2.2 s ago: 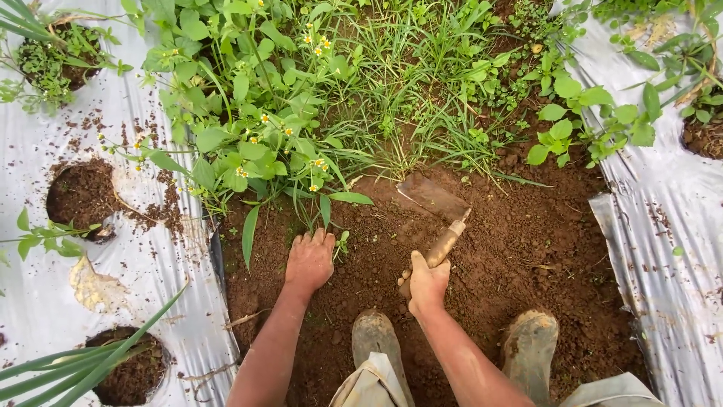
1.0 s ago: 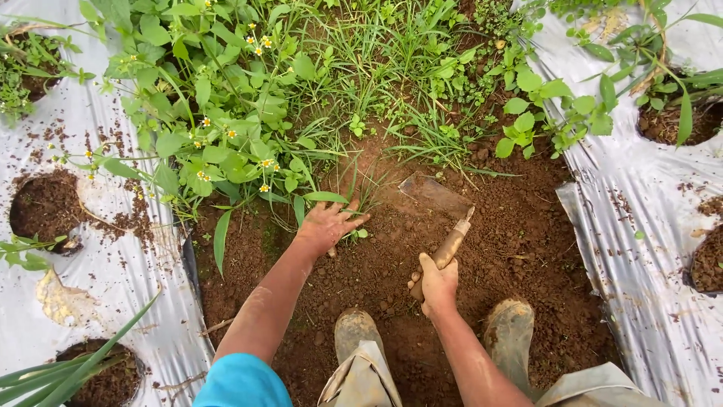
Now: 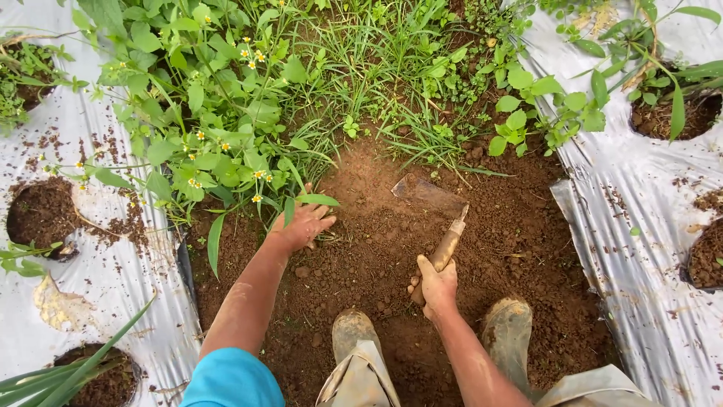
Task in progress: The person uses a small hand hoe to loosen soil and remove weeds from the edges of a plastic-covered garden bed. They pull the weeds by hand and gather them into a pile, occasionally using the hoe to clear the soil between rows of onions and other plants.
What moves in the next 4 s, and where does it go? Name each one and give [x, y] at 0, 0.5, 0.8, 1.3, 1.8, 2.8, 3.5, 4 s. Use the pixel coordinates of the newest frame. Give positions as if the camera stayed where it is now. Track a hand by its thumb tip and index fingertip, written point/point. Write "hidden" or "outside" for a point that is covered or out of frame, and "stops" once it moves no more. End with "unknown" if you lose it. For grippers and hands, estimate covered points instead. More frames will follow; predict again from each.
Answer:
small hand hoe with wooden handle: [455, 230] [406, 223] [395, 226] [388, 165] [368, 185] [332, 159] [338, 186] [341, 203]
bunch of green grassy weeds: [311, 215] [289, 259] [292, 244] [267, 229] [270, 225] [267, 230] [274, 237] [278, 229]
left hand: [297, 242]/[334, 219] [323, 270]/[340, 255] [329, 240]/[348, 226] [291, 230]/[298, 214] [287, 230]/[289, 223] [274, 239]/[281, 224] stops
right hand: [422, 258]/[431, 262] [380, 260]/[393, 262] [375, 264]/[388, 263] [357, 194]/[369, 197] [348, 223]/[359, 223] [321, 187]/[319, 198] [321, 225]/[330, 224] [326, 247]/[335, 244]

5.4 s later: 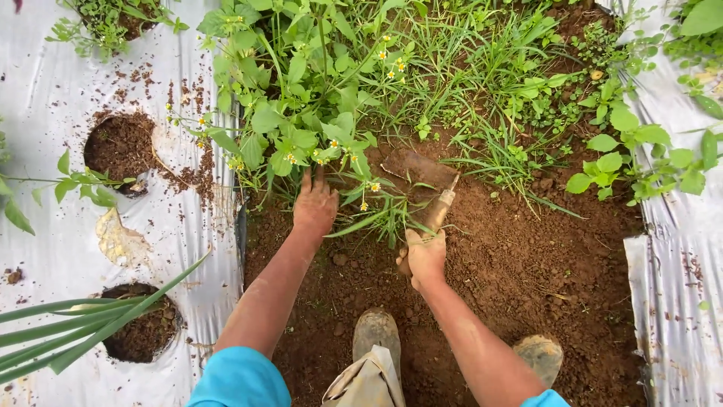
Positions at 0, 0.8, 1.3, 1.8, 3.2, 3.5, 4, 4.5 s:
small hand hoe with wooden handle: [445, 200] [398, 216] [466, 194] [498, 236] stops
bunch of green grassy weeds: [356, 213] [332, 212] [366, 246] [339, 200] [317, 227] [312, 221] [306, 206] [307, 254]
left hand: [321, 213]/[332, 195] [333, 224]/[332, 222] [387, 281]/[409, 270] [349, 210]/[362, 195] [346, 279]/[351, 245] [345, 240]/[350, 230] [338, 213]/[345, 204] [337, 254]/[345, 236]
right hand: [410, 231]/[422, 230] [393, 267]/[396, 260] [435, 234]/[449, 228] [462, 266]/[479, 266] [461, 269]/[472, 271] stops

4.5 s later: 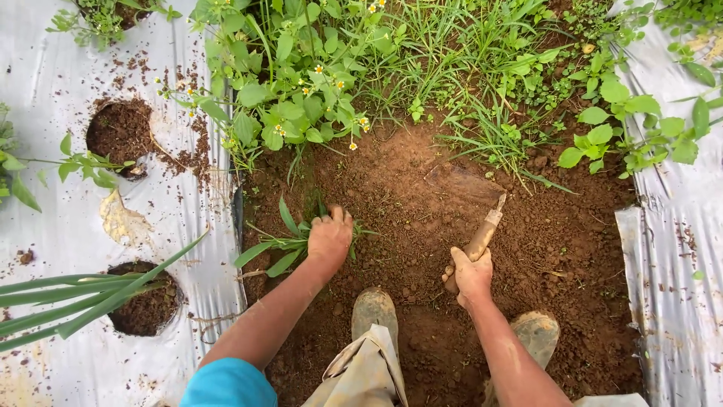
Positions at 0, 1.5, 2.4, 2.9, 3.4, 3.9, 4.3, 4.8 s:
small hand hoe with wooden handle: [493, 219] [546, 241] [548, 249] [535, 251] [558, 221] [548, 232] [540, 217] [540, 214]
bunch of green grassy weeds: [305, 237] [380, 189] [472, 165] [439, 168] [484, 150] [478, 147] [471, 146] [471, 142]
left hand: [334, 238]/[342, 221] [398, 208]/[417, 209] [496, 190]/[503, 190] [468, 189]/[473, 186] [522, 161]/[548, 156] [512, 164]/[515, 165] [508, 165]/[508, 166] [506, 161]/[507, 163]
right hand: [456, 249]/[468, 251] [495, 237]/[501, 247] [498, 255]/[504, 266] [489, 263]/[492, 272] [516, 228]/[528, 243] [502, 229]/[509, 244] [497, 215]/[512, 233] [496, 213]/[506, 227]

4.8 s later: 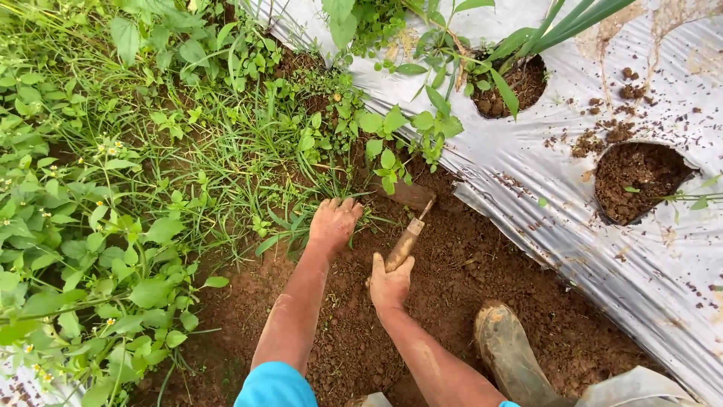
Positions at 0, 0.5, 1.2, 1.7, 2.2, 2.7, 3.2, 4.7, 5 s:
small hand hoe with wooden handle: [415, 228] [405, 223] [403, 233] [393, 226] [392, 219] [392, 251] [400, 221] [338, 285] [365, 221]
bunch of green grassy weeds: [314, 223] [320, 217] [306, 235] [303, 236] [308, 225] [304, 255] [287, 299] [276, 320] [276, 324]
left hand: [351, 216]/[356, 213] [357, 208]/[369, 195] [339, 222]/[344, 219] [335, 224]/[352, 201] [343, 205]/[340, 205] [319, 251]/[334, 245] [310, 297]/[316, 281] [318, 322]/[314, 288] [317, 323]/[305, 286]
right hand: [382, 256]/[401, 257] [373, 255]/[388, 262] [361, 255]/[374, 263] [343, 244]/[372, 252] [355, 249]/[369, 253] [374, 296]/[384, 296] [369, 257]/[384, 259] [361, 333]/[366, 323] [366, 271]/[372, 261]

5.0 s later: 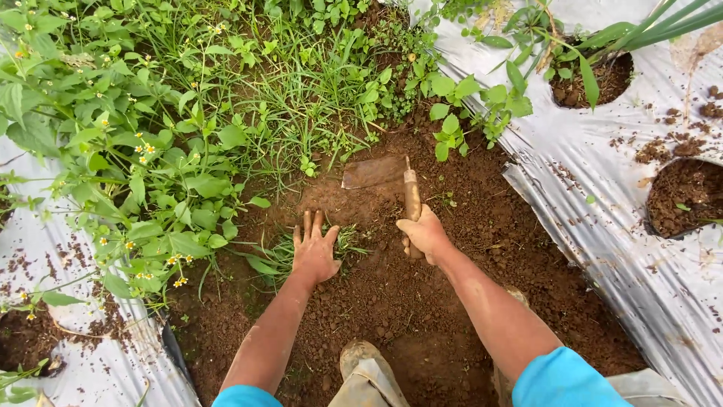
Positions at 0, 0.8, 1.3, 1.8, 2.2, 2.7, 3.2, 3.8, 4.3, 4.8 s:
small hand hoe with wooden handle: [410, 179] [465, 254] [498, 243] [504, 280] [504, 279] [499, 276] [392, 212] [347, 217] [450, 253] [525, 284]
bunch of green grassy weeds: [303, 256] [308, 278] [322, 307] [352, 302] [302, 274] [312, 286] [280, 284] [313, 318] [305, 329] [344, 337]
left hand: [340, 264]/[336, 229] [347, 302]/[354, 273] [358, 330]/[376, 311] [392, 329]/[408, 302] [339, 271]/[335, 248] [355, 295]/[357, 266] [296, 283]/[269, 268] [352, 325]/[345, 290] [322, 332]/[300, 302] [384, 347]/[391, 315]
right hand: [400, 225]/[406, 218] [456, 305]/[461, 299] [472, 287]/[483, 288] [469, 314]/[482, 312] [469, 314]/[492, 310] [462, 309]/[473, 305] [370, 253]/[380, 251] [344, 265]/[352, 254] [490, 294]/[489, 262] [495, 341]/[526, 323]

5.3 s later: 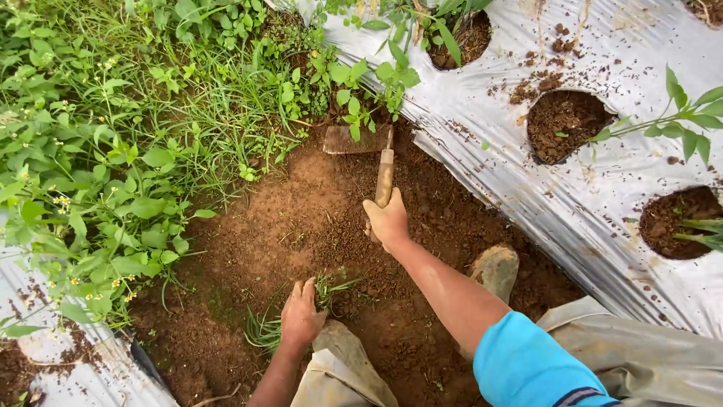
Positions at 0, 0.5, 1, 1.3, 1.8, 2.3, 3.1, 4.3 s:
small hand hoe with wooden handle: [386, 158] [401, 288] [402, 295] stops
bunch of green grassy weeds: [296, 312] [293, 308] [297, 310] [297, 307] [296, 308] [289, 307] [292, 311] [269, 311]
left hand: [327, 313]/[312, 278] [323, 306]/[306, 278] [324, 309]/[306, 277] [325, 308]/[307, 274] [324, 308]/[306, 276] [316, 307]/[298, 277] [319, 313]/[304, 282] [288, 312]/[266, 288]
right hand: [367, 202]/[378, 200] [398, 327]/[411, 326] [457, 219]/[445, 212] [476, 189]/[467, 200] [460, 211]/[461, 213] [393, 168]/[380, 174] [442, 215]/[443, 217] [335, 291]/[333, 293]

